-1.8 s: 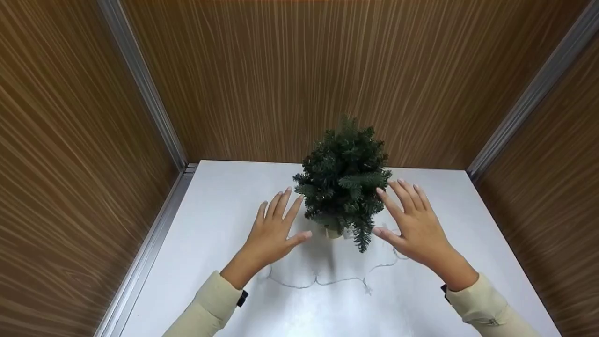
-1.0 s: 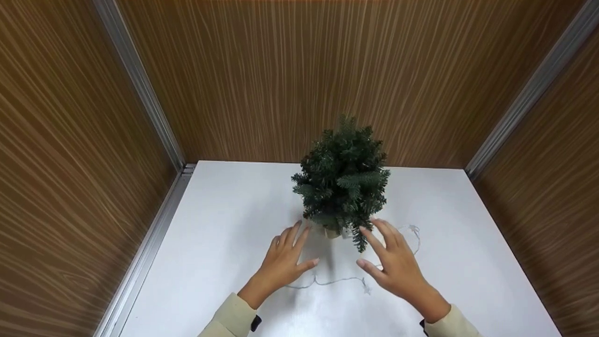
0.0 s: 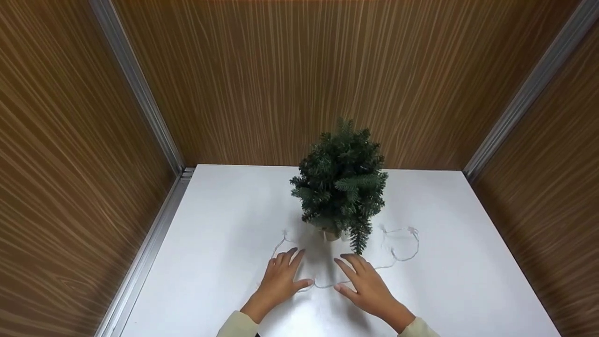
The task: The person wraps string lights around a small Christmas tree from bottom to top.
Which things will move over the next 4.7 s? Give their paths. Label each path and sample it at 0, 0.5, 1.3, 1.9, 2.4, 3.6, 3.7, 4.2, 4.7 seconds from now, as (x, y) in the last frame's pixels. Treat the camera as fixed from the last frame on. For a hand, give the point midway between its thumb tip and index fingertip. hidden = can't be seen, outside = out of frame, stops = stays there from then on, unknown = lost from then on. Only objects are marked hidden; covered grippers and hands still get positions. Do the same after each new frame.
white star string lights: (332, 285) (332, 285) (323, 286) (325, 281) (339, 270) (374, 245) (374, 243) (379, 239) (382, 240)
left hand: (314, 262) (314, 272) (309, 286) (311, 284) (308, 277) (298, 261) (297, 260) (293, 240) (295, 219)
right hand: (340, 269) (334, 272) (333, 283) (338, 277) (356, 266) (401, 241) (405, 239) (417, 237) (425, 243)

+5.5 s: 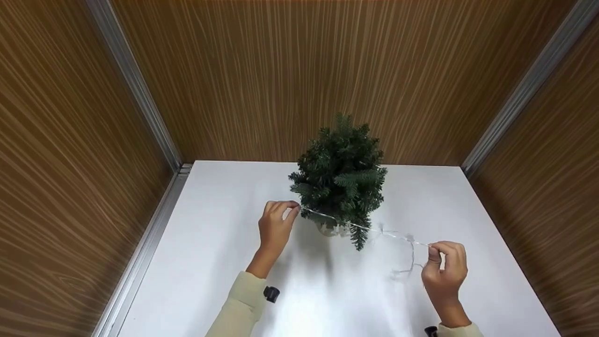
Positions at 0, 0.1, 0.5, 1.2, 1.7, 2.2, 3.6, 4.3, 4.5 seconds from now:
white star string lights: (384, 232) (386, 232) (388, 230) (388, 227) (393, 227) (393, 231) (396, 224) stops
left hand: (304, 204) (306, 204) (310, 208) (315, 221) (354, 234) (389, 228) (395, 222) stops
right hand: (437, 243) (439, 241) (446, 238) (442, 232) (425, 230) (416, 231) (415, 242) (438, 245) (447, 243)

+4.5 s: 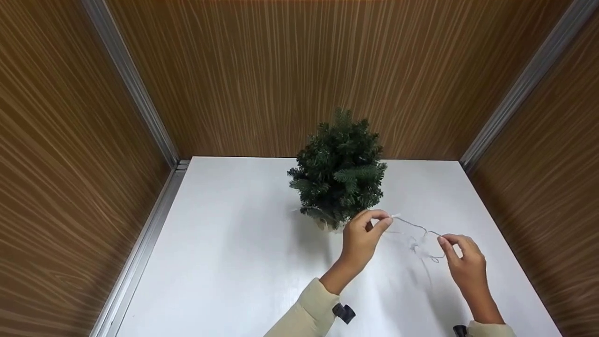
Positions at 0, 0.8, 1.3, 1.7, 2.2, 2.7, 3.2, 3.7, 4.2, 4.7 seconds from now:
white star string lights: (400, 219) (396, 214) (412, 213) (423, 211) (424, 210) (418, 211) (430, 240) (426, 235) (451, 230) (454, 226)
left hand: (395, 216) (389, 213) (407, 212) (420, 206) (424, 201) (418, 200) (414, 197) (430, 201) (456, 215) (460, 217)
right hand: (446, 238) (472, 237) (482, 242) (481, 242) (478, 243) (476, 244) (474, 241) (470, 236) (466, 228) (464, 221)

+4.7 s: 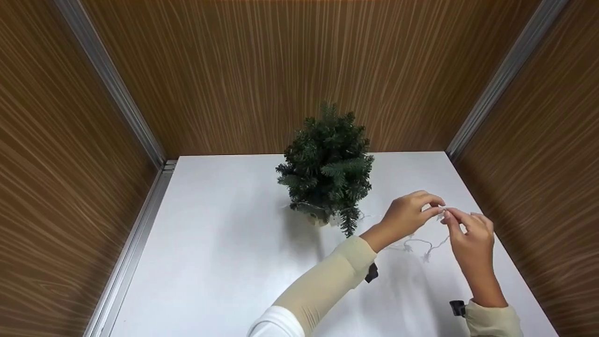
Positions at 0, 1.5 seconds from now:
white star string lights: (441, 214) (438, 168)
left hand: (447, 205) (447, 152)
right hand: (451, 210) (435, 223)

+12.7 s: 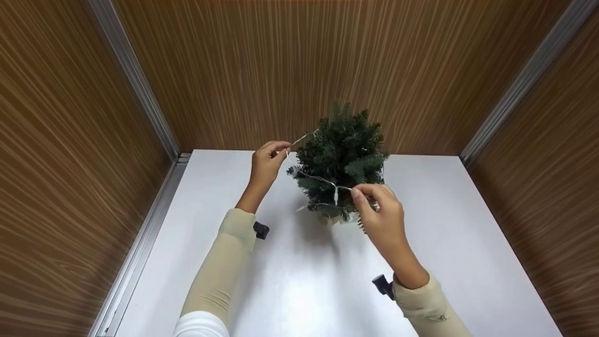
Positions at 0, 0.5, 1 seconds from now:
white star string lights: (301, 139) (303, 166) (309, 171)
right hand: (359, 190) (382, 188) (394, 185)

